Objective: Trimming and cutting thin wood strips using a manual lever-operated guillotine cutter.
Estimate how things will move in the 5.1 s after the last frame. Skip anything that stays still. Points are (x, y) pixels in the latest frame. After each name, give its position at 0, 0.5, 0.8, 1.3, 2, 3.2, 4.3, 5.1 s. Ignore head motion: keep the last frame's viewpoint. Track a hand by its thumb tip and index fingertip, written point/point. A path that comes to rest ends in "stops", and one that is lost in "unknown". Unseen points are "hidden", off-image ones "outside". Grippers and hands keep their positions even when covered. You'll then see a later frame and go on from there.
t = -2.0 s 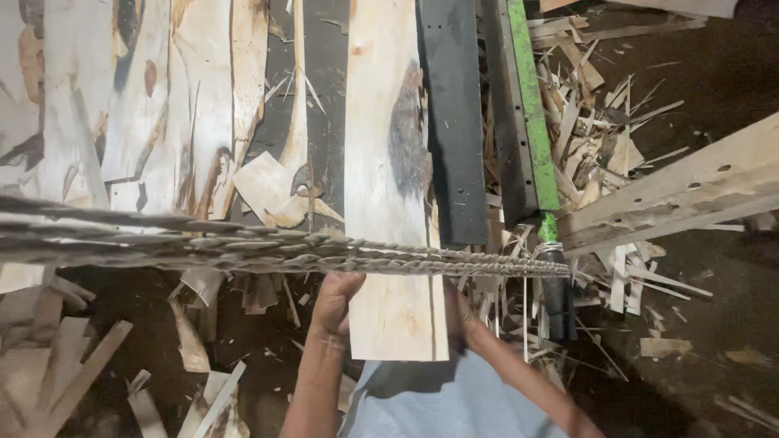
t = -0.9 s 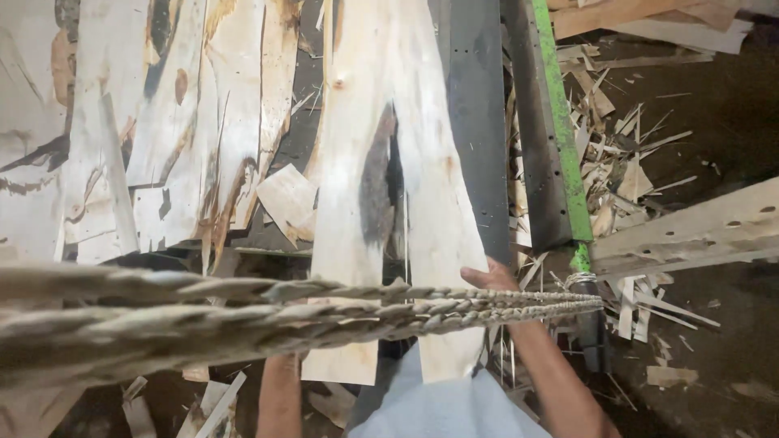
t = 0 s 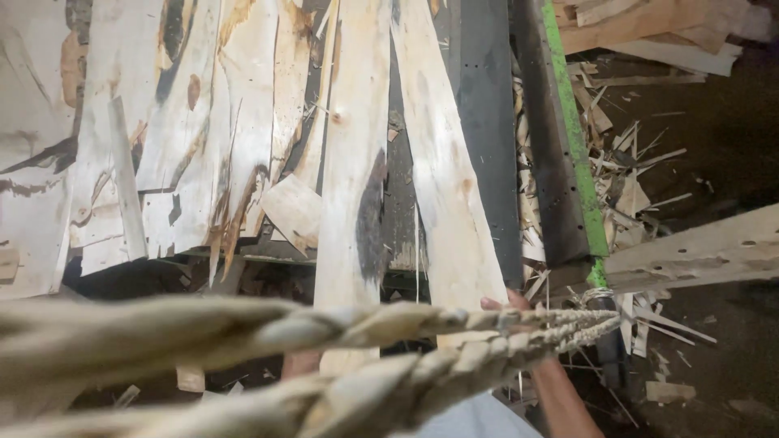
pale wood veneer strip with small brown knot: (357, 183) (355, 191) (356, 97) (383, 133) (471, 142) (532, 171) (550, 180) (534, 172)
wide tapered wood veneer strip: (446, 170) (434, 118) (413, 132) (442, 155) (435, 136) (489, 163) stops
green guillotine blade lever with black handle: (577, 140) (577, 140) (577, 140) (577, 140) (577, 140) (615, 131) (603, 138) (606, 136)
left hand: (316, 392)/(315, 374) (338, 343)/(334, 317) (349, 286)/(353, 281) (372, 245)/(365, 219) (458, 279)/(454, 258) (518, 334)/(519, 317) (544, 326)/(536, 302) (526, 319)/(516, 293)
right hand: (485, 288)/(493, 283) (473, 305)/(475, 292) (470, 311)/(468, 294) (460, 279)/(459, 270) (491, 301)/(489, 288) (652, 329)/(648, 303) (642, 335)/(640, 301) (638, 334)/(636, 301)

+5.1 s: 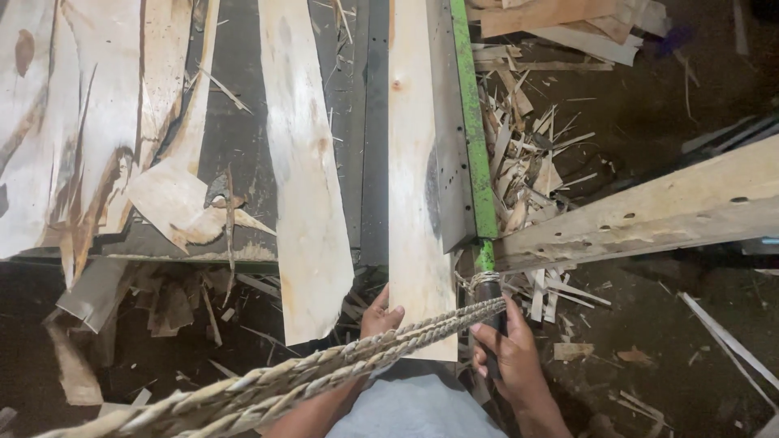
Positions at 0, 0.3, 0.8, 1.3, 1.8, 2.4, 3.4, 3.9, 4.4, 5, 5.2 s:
pale wood veneer strip with small brown knot: (415, 158) (412, 149) (410, 150) (411, 148) (407, 156) (406, 149) (411, 136) (414, 136) (393, 120) (381, 119) (350, 122)
green guillotine blade lever with black handle: (472, 122) (471, 124) (468, 121) (463, 124) (454, 130) (452, 134) (455, 146) (449, 151) (458, 130) (464, 126) (462, 122)
left hand: (402, 311)/(396, 283) (402, 292)/(399, 264) (403, 305)/(397, 278) (405, 299)/(399, 273) (411, 302)/(403, 277) (410, 289)/(401, 263) (402, 227)/(404, 198) (409, 231)/(407, 198) (384, 266)/(360, 232) (367, 268)/(369, 266) (360, 285)/(363, 278)
right hand: (475, 328)/(482, 293) (476, 325)/(484, 291) (478, 323)/(482, 287) (470, 323)/(476, 289) (461, 319)/(476, 288) (462, 322)/(478, 295) (457, 316)/(473, 288) (441, 316)/(454, 294) (456, 322)/(470, 298) stops

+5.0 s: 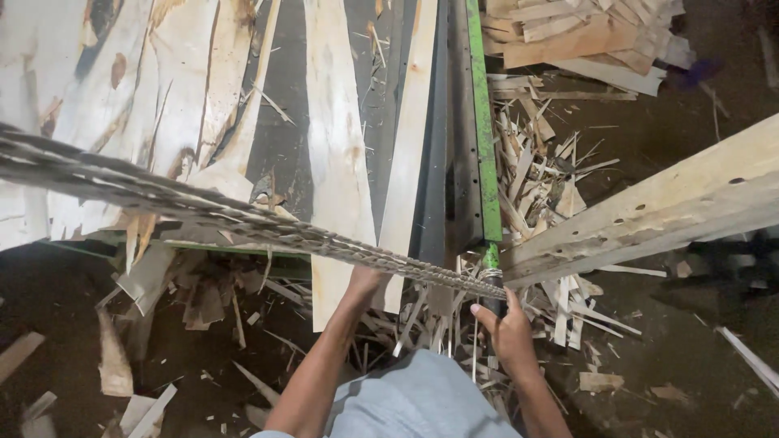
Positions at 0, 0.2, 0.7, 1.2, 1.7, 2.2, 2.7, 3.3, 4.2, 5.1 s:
pale wood veneer strip with small brown knot: (410, 128) (384, 127) (320, 133) (206, 144) hidden hidden hidden hidden hidden hidden
narrow wood veneer offcut: hidden hidden hidden hidden hidden hidden (465, 153) (463, 164) (487, 149) (542, 137)
green guillotine blade lever with black handle: (483, 131) (482, 127) (476, 106) (504, 139) stops
left hand: (390, 261)/(392, 260) (384, 273)/(387, 268) (356, 280)/(355, 267) (319, 286)/(314, 272) (181, 210)/(158, 208) (409, 262)/(407, 243) (407, 272)/(411, 235) (407, 273)/(411, 234) (406, 267)/(410, 231) (523, 100)/(551, 117)
right hand: (474, 308)/(488, 289) (476, 307)/(486, 288) (501, 308)/(475, 300) (351, 319)/(348, 309) (335, 304)/(326, 294) (416, 311)/(416, 303) (443, 296)/(452, 281) (450, 258)/(454, 256) (472, 256)/(467, 248) (573, 347)/(562, 331)

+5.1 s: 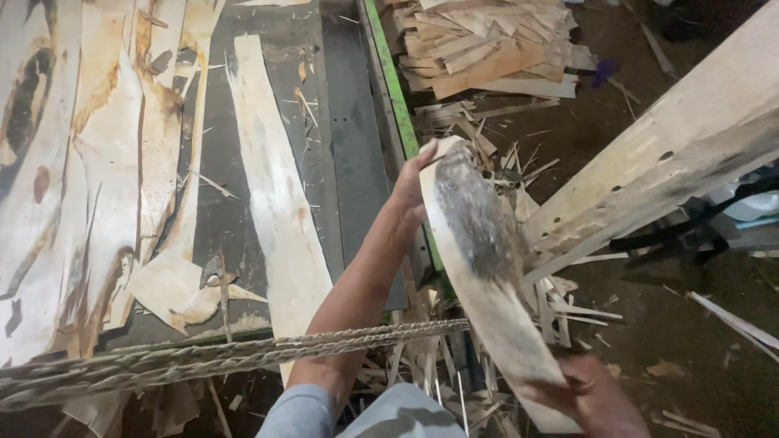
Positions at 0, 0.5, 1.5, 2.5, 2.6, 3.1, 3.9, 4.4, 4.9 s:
narrow wood veneer offcut: (450, 176) (339, 78) (178, 283) (267, 240) (266, 243) (257, 240) (354, 245) (371, 205) (384, 197)
green guillotine blade lever with black handle: (404, 128) (404, 128) (404, 128) (412, 188) (418, 180) (407, 187) (405, 182) (411, 185) (415, 191)
left hand: (424, 144)/(458, 153) (349, 98)/(363, 89) (199, 271)/(193, 272) (310, 240)/(312, 240) (311, 242)/(312, 241) (310, 239)/(310, 240) (359, 340)/(351, 314) (372, 274)/(356, 244) (384, 248)/(367, 222)
right hand: (533, 386)/(520, 368) (514, 301)/(513, 284) (489, 292)/(489, 279) (453, 343)/(467, 305) (473, 333)/(483, 289) (430, 340)/(443, 318) (435, 341)/(444, 316) (436, 343)/(447, 309) (446, 342)/(457, 302)

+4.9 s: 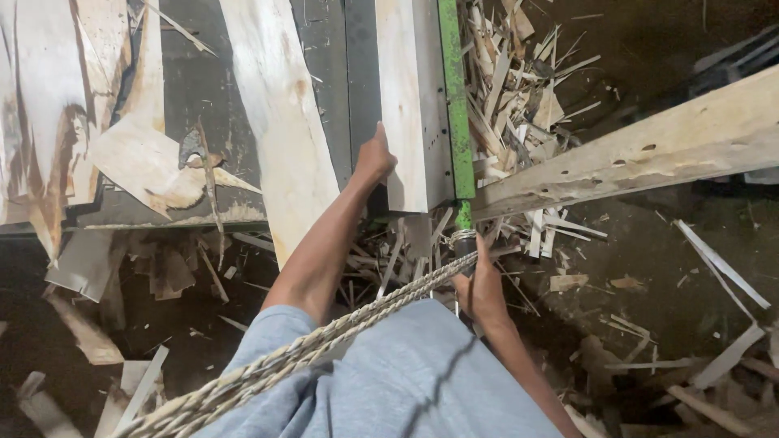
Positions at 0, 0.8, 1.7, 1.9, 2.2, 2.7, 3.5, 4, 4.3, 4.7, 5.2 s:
narrow wood veneer offcut: (400, 91) (400, 91) (403, 98) (397, 90) (362, 83) (335, 107) (280, 142) (261, 108) (265, 99) (269, 105) (272, 118)
green guillotine blade lever with black handle: (455, 91) (456, 95) (448, 105) (440, 98) (447, 88) (448, 83) (452, 86) (448, 90) (472, 76) (438, 88) (457, 88)
left hand: (392, 156)/(375, 121) (383, 148)/(377, 110) (391, 149)/(382, 117) (387, 148)/(379, 114) (380, 162)/(355, 124) (283, 196)/(287, 174) (268, 164)/(261, 131) (254, 130)/(260, 94) (255, 109)/(263, 83) (264, 106)/(269, 87) (243, 211)/(212, 191)
right hand: (455, 273)/(474, 232) (454, 268)/(471, 227) (444, 274)/(461, 244) (439, 266)/(449, 245) (442, 260)/(456, 240) (448, 266)/(460, 238) (458, 273)/(471, 242) (449, 266)/(464, 238) (467, 266)/(493, 231) (436, 261)/(456, 236) (459, 265)/(479, 248)

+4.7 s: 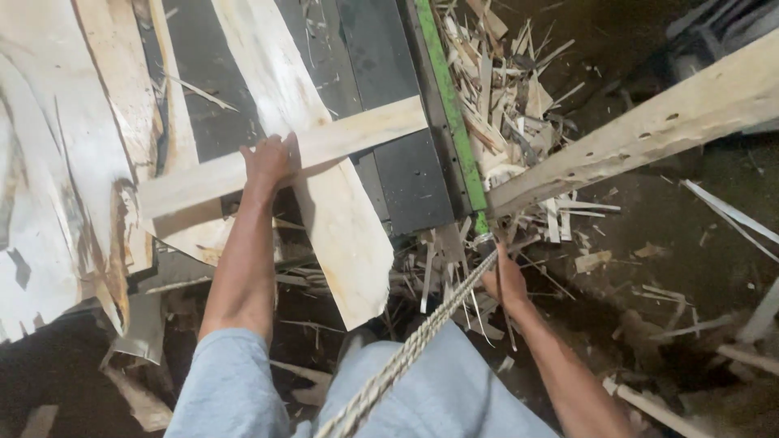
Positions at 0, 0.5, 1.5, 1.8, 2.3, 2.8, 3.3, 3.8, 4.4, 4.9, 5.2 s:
wide tapered wood veneer strip: (298, 119) (298, 119) (298, 119) (298, 119) (302, 167) (309, 186) (339, 164) (377, 131) (366, 134) (383, 147) (389, 141)
narrow wood veneer offcut: (292, 152) (303, 165) (7, 384) outside hidden hidden hidden hidden hidden hidden hidden
green guillotine blade lever with black handle: (450, 103) (475, 100) hidden hidden (479, 85) stops
left hand: (288, 155)/(289, 135) (292, 259)/(258, 247) (175, 432)/(179, 409) outside (327, 342)/(320, 320) (346, 300)/(315, 280) (378, 244)/(370, 232) (399, 224)/(391, 207) (393, 234)/(388, 216) (397, 242)/(392, 223) (410, 251)/(392, 218)
right hand: (483, 267)/(495, 238) (513, 267)/(527, 246) (350, 354)/(346, 340) (324, 376)/(321, 358) (368, 334)/(397, 307) (393, 352)/(387, 330) (455, 324)/(449, 324) (456, 326)/(440, 298) (453, 311)/(467, 278) (456, 307)/(460, 285) (469, 292)/(468, 277)

